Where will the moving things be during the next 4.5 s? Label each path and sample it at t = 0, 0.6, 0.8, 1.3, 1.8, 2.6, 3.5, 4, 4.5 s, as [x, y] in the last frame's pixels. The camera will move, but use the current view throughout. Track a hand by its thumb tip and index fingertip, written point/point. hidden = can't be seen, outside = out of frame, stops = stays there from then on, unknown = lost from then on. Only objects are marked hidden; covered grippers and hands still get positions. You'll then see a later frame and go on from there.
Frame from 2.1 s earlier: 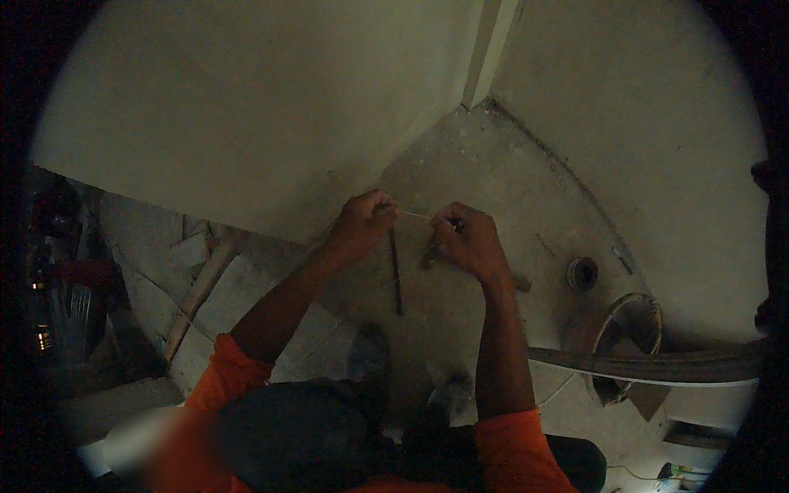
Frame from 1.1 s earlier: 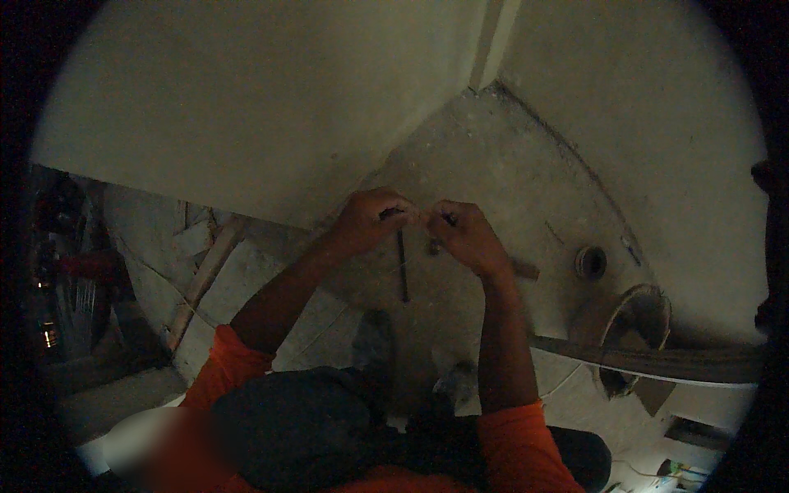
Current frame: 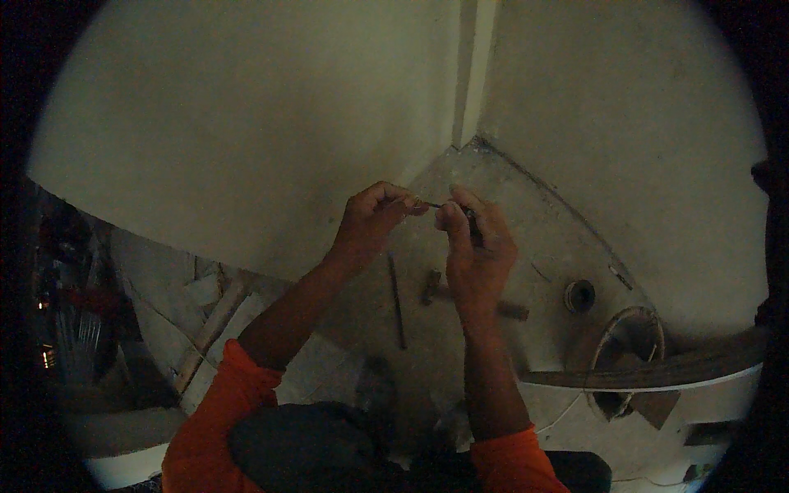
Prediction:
metal nail: [434, 206] [436, 209] [438, 211] hidden hidden hidden hidden [514, 65] [527, 24]
left hand: [410, 199]/[412, 204] [414, 204]/[416, 205] [413, 206]/[416, 207] [419, 226]/[432, 234] [431, 238]/[438, 243] [450, 244]/[447, 244] [492, 221]/[489, 212] [482, 94]/[483, 75] [485, 44]/[494, 32]
right hand: [454, 209]/[457, 194] [459, 209]/[459, 196] [467, 207]/[461, 197] [441, 248]/[445, 227] [456, 246]/[458, 248] [518, 216]/[527, 213] [503, 244]/[510, 211] [534, 252]/[537, 227] [517, 250]/[499, 244]

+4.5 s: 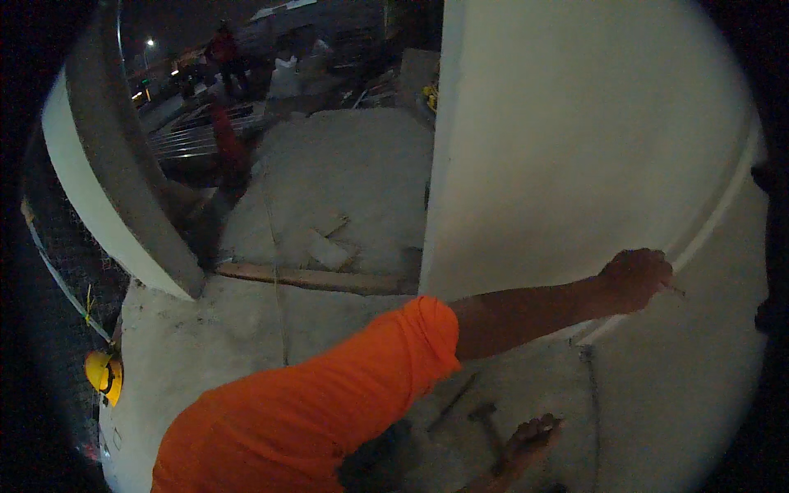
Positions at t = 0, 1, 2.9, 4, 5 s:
metal nail: [673, 290] [637, 250] hidden [512, 251] [517, 284]
long aluminum straightedge: hidden outside [508, 411] stops
left hand: [647, 287]/[656, 283] [623, 257]/[624, 246] [515, 230]/[513, 232] [503, 253]/[507, 251] [508, 285]/[512, 283]

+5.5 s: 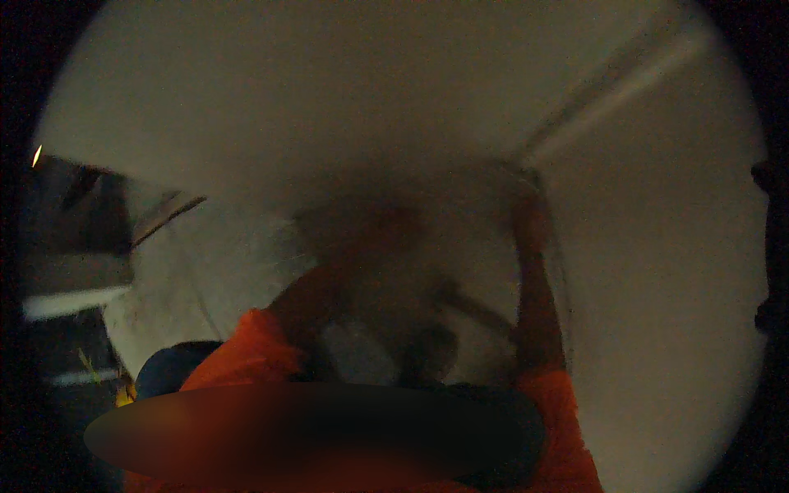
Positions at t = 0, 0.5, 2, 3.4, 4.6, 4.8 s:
left hand: [429, 224]/[434, 212] [301, 305]/[307, 284] [315, 283]/[322, 272] [513, 204]/[513, 199] [519, 187]/[511, 187] [519, 186]/[509, 187]
right hand: [525, 205]/[533, 206] [535, 195]/[541, 190] [526, 203]/[532, 200] stops

